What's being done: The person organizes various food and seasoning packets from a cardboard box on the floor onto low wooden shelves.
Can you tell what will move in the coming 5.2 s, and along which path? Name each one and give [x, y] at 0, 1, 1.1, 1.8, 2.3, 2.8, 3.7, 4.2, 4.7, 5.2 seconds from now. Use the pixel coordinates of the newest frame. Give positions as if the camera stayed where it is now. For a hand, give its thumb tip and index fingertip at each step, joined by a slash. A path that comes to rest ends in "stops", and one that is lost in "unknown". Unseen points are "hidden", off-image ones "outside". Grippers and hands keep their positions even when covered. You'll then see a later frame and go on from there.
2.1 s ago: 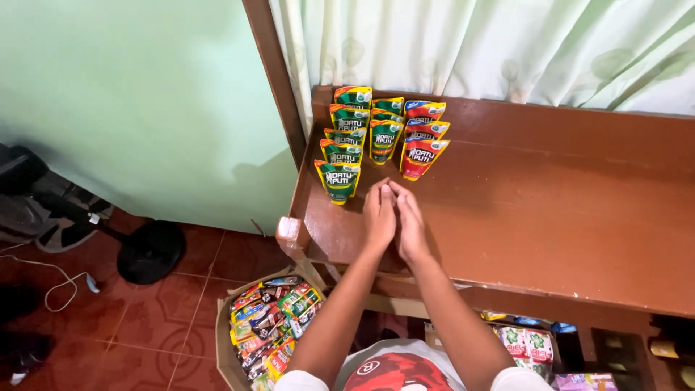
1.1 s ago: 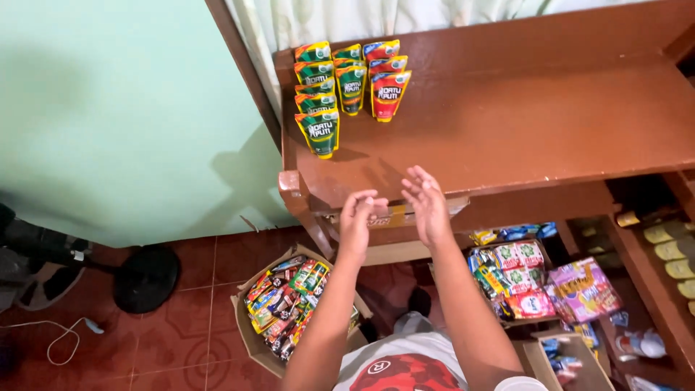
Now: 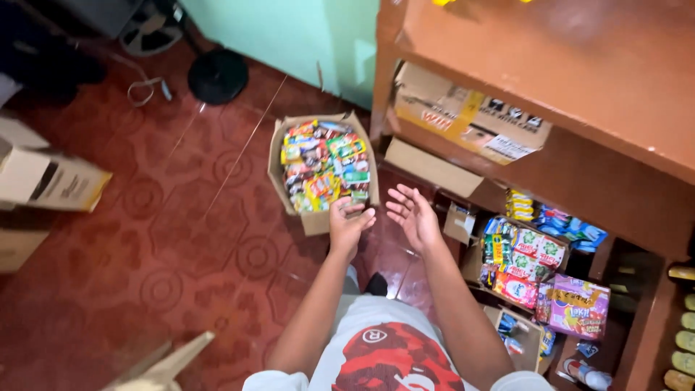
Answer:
green Datu Puti pouch: [347, 147] [347, 147] [347, 147] [347, 147] [347, 147] [341, 132] [325, 116] [408, 78] [512, 33] outside
left hand: [370, 212]/[350, 199] [274, 186]/[277, 192] [276, 182]/[278, 186] [284, 149]/[284, 149] [327, 147]/[327, 147] [331, 140]/[329, 140] [311, 82]/[318, 85] [409, 29]/[411, 47] [495, 18]/[490, 3] [515, 30]/[509, 3]
right hand: [418, 190]/[400, 186] [344, 175]/[326, 177] [344, 174]/[326, 174] [345, 148]/[342, 151] [338, 133]/[339, 131] [328, 126]/[322, 112] [305, 120]/[308, 114] [383, 85]/[386, 81] [496, 33]/[505, 28] outside

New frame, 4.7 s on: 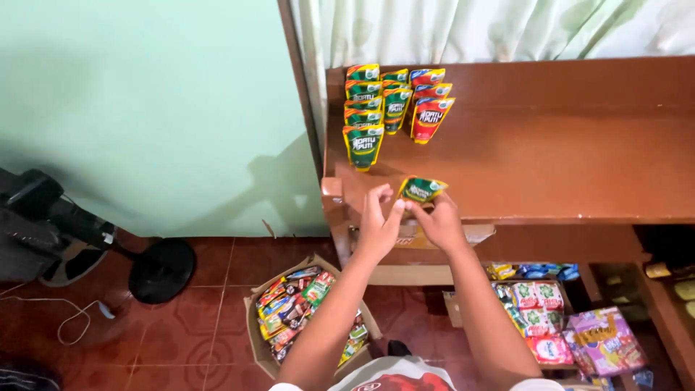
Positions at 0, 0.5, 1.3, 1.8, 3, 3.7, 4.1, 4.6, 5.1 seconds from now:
green Datu Puti pouch: [420, 191] [405, 140] [399, 129] [403, 124] [397, 124] stops
left hand: [403, 206]/[391, 191] [420, 182]/[402, 163] [413, 164]/[398, 146] [414, 161]/[398, 142] [414, 154]/[408, 144] [458, 200]/[459, 175] [429, 301]/[412, 272] outside outside
right hand: [409, 205]/[414, 195] [406, 153]/[415, 135] [408, 143]/[411, 143] [411, 140]/[413, 142] [411, 142]/[411, 140] [475, 212]/[442, 189] [425, 285]/[392, 262] [370, 295]/[370, 297] [366, 354]/[373, 359]

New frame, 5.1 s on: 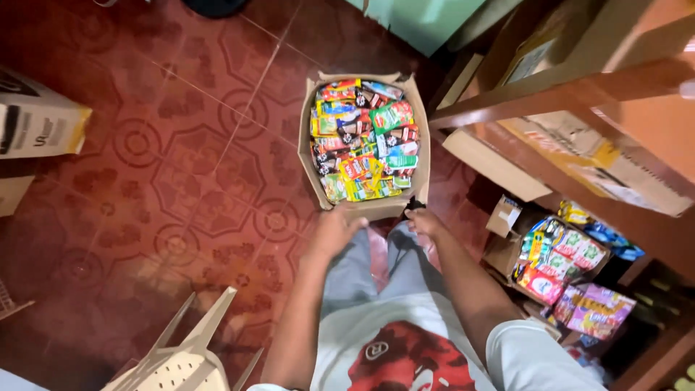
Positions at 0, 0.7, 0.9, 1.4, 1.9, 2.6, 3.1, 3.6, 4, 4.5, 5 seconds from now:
white and green Silver Swan pouch: [401, 161] [401, 161] [401, 161] [381, 157] [363, 171] [418, 202] [575, 226] outside outside outside outside
left hand: [360, 219]/[350, 207] [385, 172]/[388, 168] [382, 165]/[379, 154] [377, 156]/[370, 155] [363, 162]/[363, 157] [437, 199]/[436, 195] [630, 202]/[617, 221] outside outside outside outside
right hand: [406, 212]/[406, 218] [400, 163]/[401, 163] [392, 156]/[402, 152] [388, 151]/[391, 157] [370, 179]/[371, 178] [397, 220]/[398, 209] [569, 272]/[576, 249] outside outside outside outside

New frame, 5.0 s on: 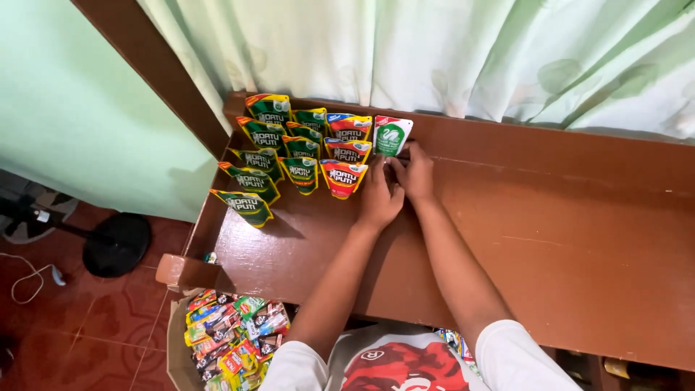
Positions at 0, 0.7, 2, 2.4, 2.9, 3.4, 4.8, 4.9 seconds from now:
black and red sauce pouch: [278, 330] [278, 330] [278, 330] [278, 330] [278, 330] [278, 330] [287, 303] [288, 303]
left hand: [397, 186]/[382, 156] [401, 185]/[385, 152] [396, 189]/[381, 159] [330, 309]/[327, 280] outside outside [287, 315]/[279, 315] [287, 314]/[282, 313]
right hand: [390, 156]/[399, 149] [392, 152]/[403, 145] [396, 166]/[402, 160] [338, 296]/[331, 274] [244, 379]/[238, 375] [260, 372]/[257, 375] [280, 320]/[275, 302] [282, 320]/[276, 298]

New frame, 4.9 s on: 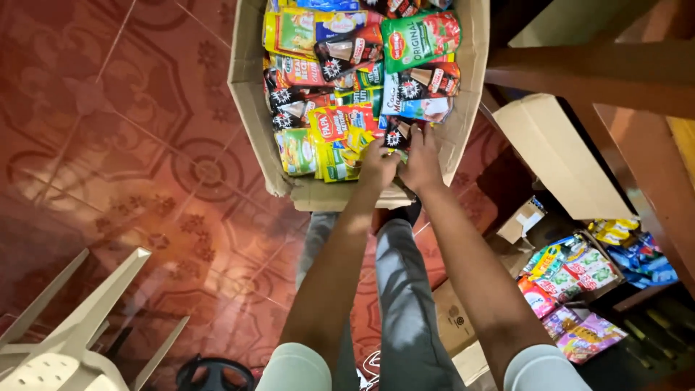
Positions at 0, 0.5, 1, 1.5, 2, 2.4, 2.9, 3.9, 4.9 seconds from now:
black and red sauce pouch: [403, 134] [413, 131] [389, 126] [376, 151] [363, 208] [430, 227] outside outside outside
black and red sauce pouch: [428, 81] [428, 81] [432, 80] [440, 141] [418, 219] [496, 239] outside outside outside
blue and white Coco Mama packet: [417, 105] [417, 105] [417, 105] [410, 109] [385, 142] stops
left hand: [396, 151]/[382, 140] [402, 131]/[403, 122] [400, 132]/[399, 131] [391, 157]/[387, 149] [386, 232]/[373, 193] [494, 345]/[452, 222] outside outside outside
right hand: [398, 160]/[417, 123] [417, 128]/[420, 122] [427, 91]/[448, 58] [435, 130]/[438, 116] [422, 204]/[404, 200] [489, 250]/[465, 217] outside outside outside

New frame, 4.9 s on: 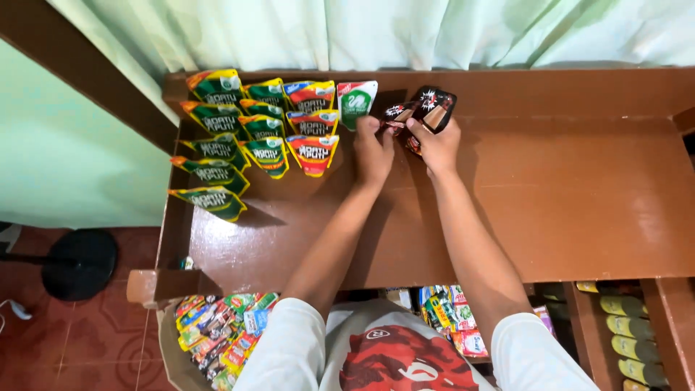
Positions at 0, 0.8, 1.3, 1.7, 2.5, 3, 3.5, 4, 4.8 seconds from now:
black and red sauce pouch: [397, 116] [394, 100] stops
black and red sauce pouch: [431, 113] [428, 107] [429, 107] [427, 109] [432, 108] [430, 106] [427, 110] [422, 113] [420, 123]
left hand: [390, 129]/[377, 122] [409, 151]/[394, 129] [406, 146]/[395, 131] [406, 149]/[399, 136] [407, 151]/[400, 134] [404, 150]/[397, 132] [409, 150]/[395, 126] [411, 148]/[397, 124] [410, 150]/[391, 121]
right hand: [409, 120]/[419, 110] [404, 120]/[420, 104] [406, 121]/[416, 111] [405, 121]/[416, 112] [408, 120]/[416, 116] [408, 121]/[416, 109] [406, 124]/[412, 112] [402, 128]/[409, 120] [403, 136]/[405, 130]

